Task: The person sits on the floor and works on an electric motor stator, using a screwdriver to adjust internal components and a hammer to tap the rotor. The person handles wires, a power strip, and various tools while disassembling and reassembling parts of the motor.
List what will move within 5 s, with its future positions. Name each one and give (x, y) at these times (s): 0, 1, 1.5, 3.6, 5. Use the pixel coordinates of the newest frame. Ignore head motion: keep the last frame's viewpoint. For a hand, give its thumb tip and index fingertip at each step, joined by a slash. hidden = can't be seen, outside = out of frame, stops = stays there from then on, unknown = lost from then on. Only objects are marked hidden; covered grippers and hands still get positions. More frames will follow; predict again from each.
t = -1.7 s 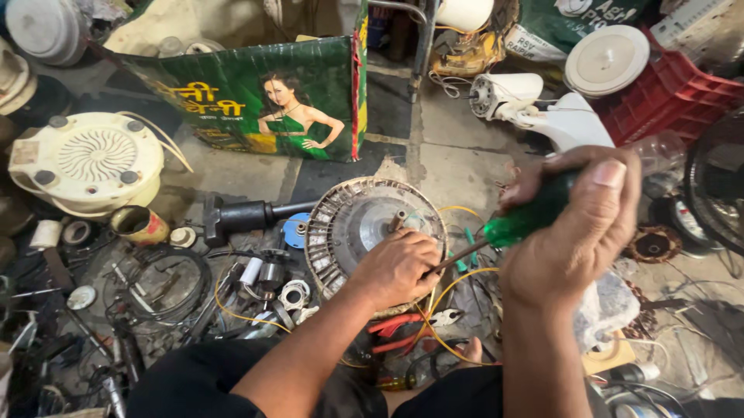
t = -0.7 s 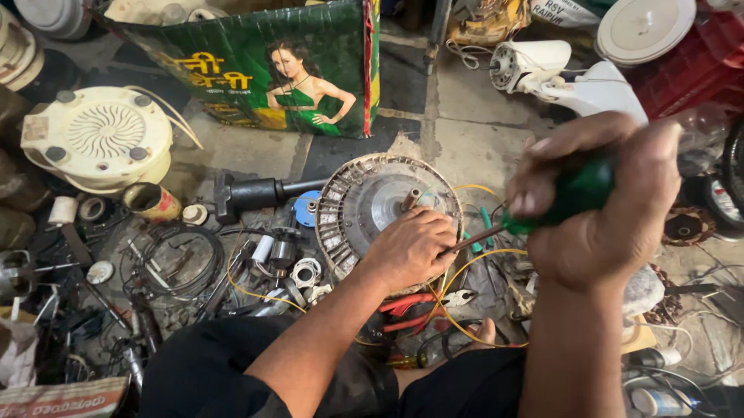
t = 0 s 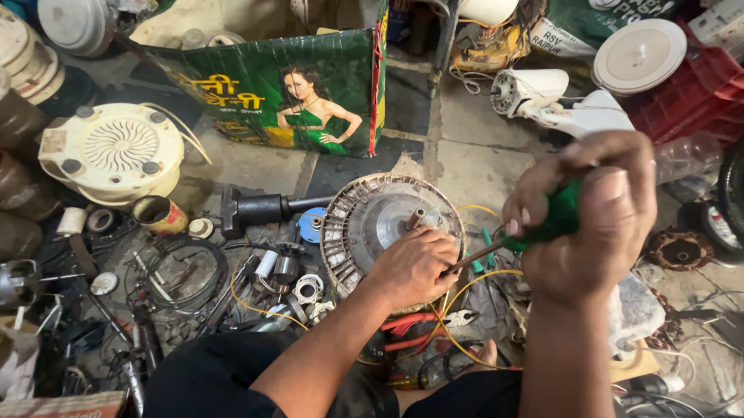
green-handled screwdriver: (514, 237) (517, 224) (510, 238) hidden (540, 200)
left hand: (454, 280)/(452, 270) (457, 279)/(452, 268) (458, 279)/(454, 267) (415, 291)/(421, 280) (469, 260)/(460, 256)
right hand: (636, 161)/(579, 175) (611, 170)/(556, 190) (660, 173)/(550, 191) unknown

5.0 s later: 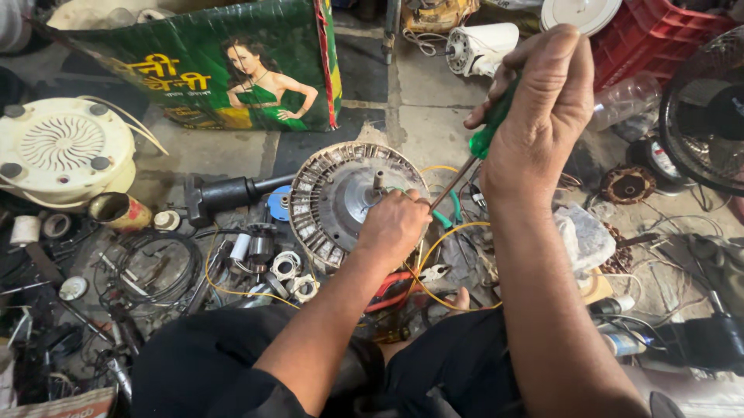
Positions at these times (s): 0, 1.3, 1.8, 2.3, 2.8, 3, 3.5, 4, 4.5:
green-handled screwdriver: (480, 144) (472, 143) (463, 148) (462, 148) (470, 143) stops
right hand: (571, 47)/(520, 74) (528, 21)/(507, 76) (537, 28)/(495, 89) (551, 39)/(487, 81) (539, 26)/(496, 54) (561, 15)/(511, 42) (530, 31)/(494, 44) (561, 39)/(523, 50) (525, 34)/(483, 48)

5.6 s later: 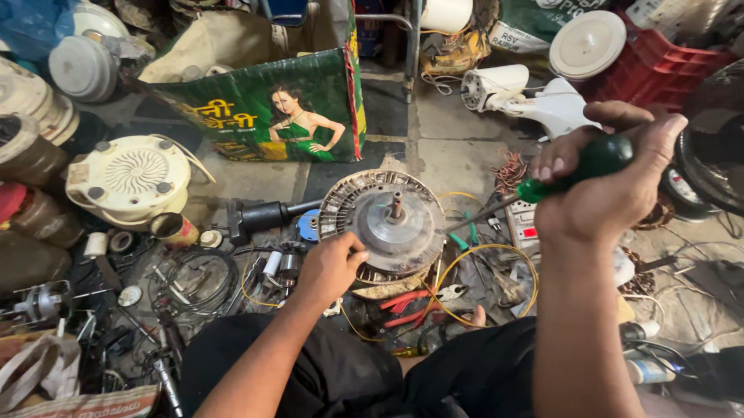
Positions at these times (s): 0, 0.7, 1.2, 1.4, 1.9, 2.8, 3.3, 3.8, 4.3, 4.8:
green-handled screwdriver: (530, 190) (516, 179) (524, 176) (522, 174) (509, 166) (476, 175) (482, 165) (474, 149) (479, 160) (479, 157)
left hand: (368, 253)/(360, 248) (371, 257)/(360, 252) (370, 254)/(356, 250) (352, 232)/(347, 231) (439, 236)/(436, 223) (438, 239)/(436, 239) (445, 241)/(439, 229) (440, 238)/(437, 231) (434, 233)/(438, 228) (446, 232)/(442, 226)
right hand: (689, 132)/(601, 130) (649, 124)/(582, 106) (656, 122)/(592, 106) (660, 120)/(591, 105) (634, 104)/(569, 93) (529, 77)/(500, 126) (539, 65)/(498, 94) (511, 56)/(479, 84) (454, 188)/(461, 178) (484, 124)/(493, 107)

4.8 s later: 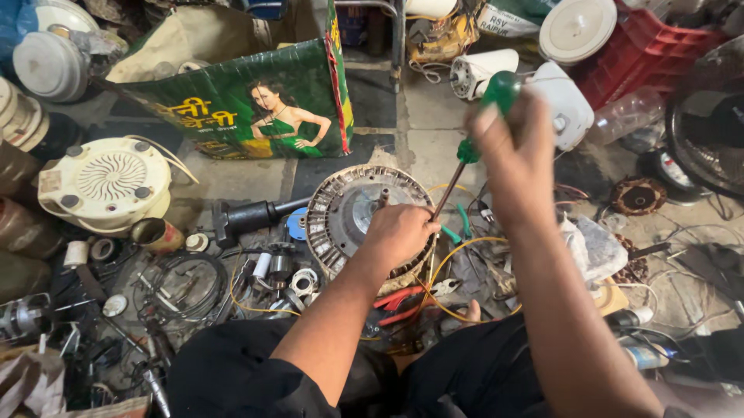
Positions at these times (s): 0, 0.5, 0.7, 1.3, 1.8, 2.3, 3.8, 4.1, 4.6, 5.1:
green-handled screwdriver: (468, 151) (469, 155) (461, 156) (474, 147) (470, 158) (591, 190) (540, 258) (550, 248) stops
left hand: (438, 227)/(433, 220) (438, 221)/(434, 213) (438, 224)/(430, 218) (424, 238)/(428, 227) (422, 236)/(431, 225) (427, 230)/(428, 227) (417, 228)/(433, 209) stops
right hand: (472, 116)/(481, 97) (541, 50)/(483, 83) (527, 47)/(470, 85) (538, 66)/(492, 80) (562, 62)/(485, 100) outside/(645, 174) (677, 248)/(615, 259) (688, 251)/(631, 263) (679, 250)/(623, 260) (679, 253)/(622, 260)

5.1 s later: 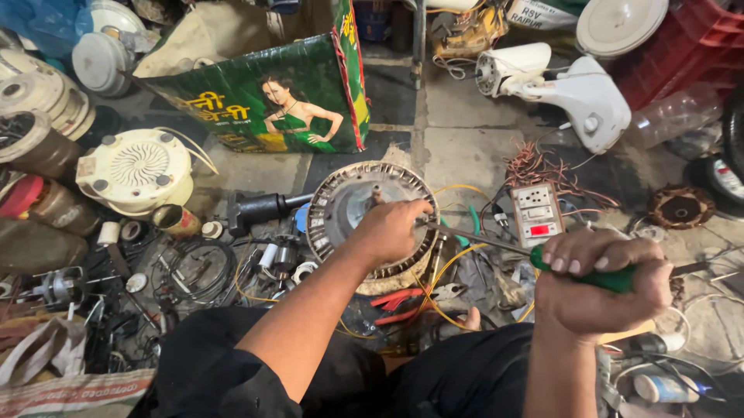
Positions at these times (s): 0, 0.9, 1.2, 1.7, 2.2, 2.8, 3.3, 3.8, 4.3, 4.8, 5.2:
green-handled screwdriver: (541, 255) (581, 264) (583, 266) (581, 265) (581, 265) (579, 252) (600, 270) (539, 273) (589, 254) (488, 258) (454, 296)
left hand: (407, 230)/(428, 211) (431, 212)/(429, 205) (427, 226)/(423, 215) (423, 238)/(418, 229) (406, 213)/(402, 213) (390, 233)/(394, 232) (388, 237)/(393, 236) (385, 237)/(389, 237) (382, 231)/(386, 229) (221, 250)/(222, 238) (177, 256)/(180, 249)
right hand: (689, 274)/(620, 276) (711, 270)/(653, 270) (713, 267)/(654, 269) (708, 266)/(655, 269) (709, 273)/(653, 274) outside/(655, 263) (700, 270)/(626, 273) (701, 268)/(622, 279) (719, 274)/(640, 278) (459, 244)/(469, 252) (398, 311)/(398, 299)

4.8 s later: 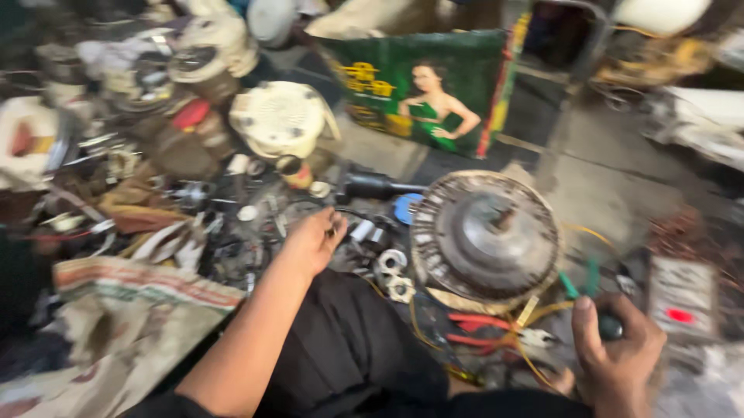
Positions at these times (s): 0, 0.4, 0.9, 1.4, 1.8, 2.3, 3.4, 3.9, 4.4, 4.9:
green-handled screwdriver: (607, 327) (538, 346) (485, 361) (478, 346) (479, 349) (495, 330) stops
round fan motor with shaft: (487, 236) (487, 236) (487, 236) (487, 236) (492, 239) (499, 239) (500, 256) stops
black tubular tool with hex base: (364, 185) (364, 185) (364, 185) (364, 185) (364, 185) (364, 185) (368, 190) (415, 142) (380, 95) (384, 206)
left hand: (331, 216)/(334, 206) (287, 207)/(290, 201) (315, 212)/(318, 210) (304, 170)/(305, 165) (463, 238)/(451, 197) (476, 230)/(455, 195) (394, 190)/(396, 184) (434, 150)/(424, 122) (385, 100)/(361, 88) (381, 172)/(367, 161)
right hand: (586, 302)/(592, 314) (472, 338)/(475, 325) (465, 332)/(460, 321) (456, 356)/(459, 325) (463, 354)/(461, 335) (502, 310)/(559, 282) (499, 298)/(556, 265) (493, 309)/(555, 274) (497, 312)/(560, 280) (491, 294)/(551, 266)

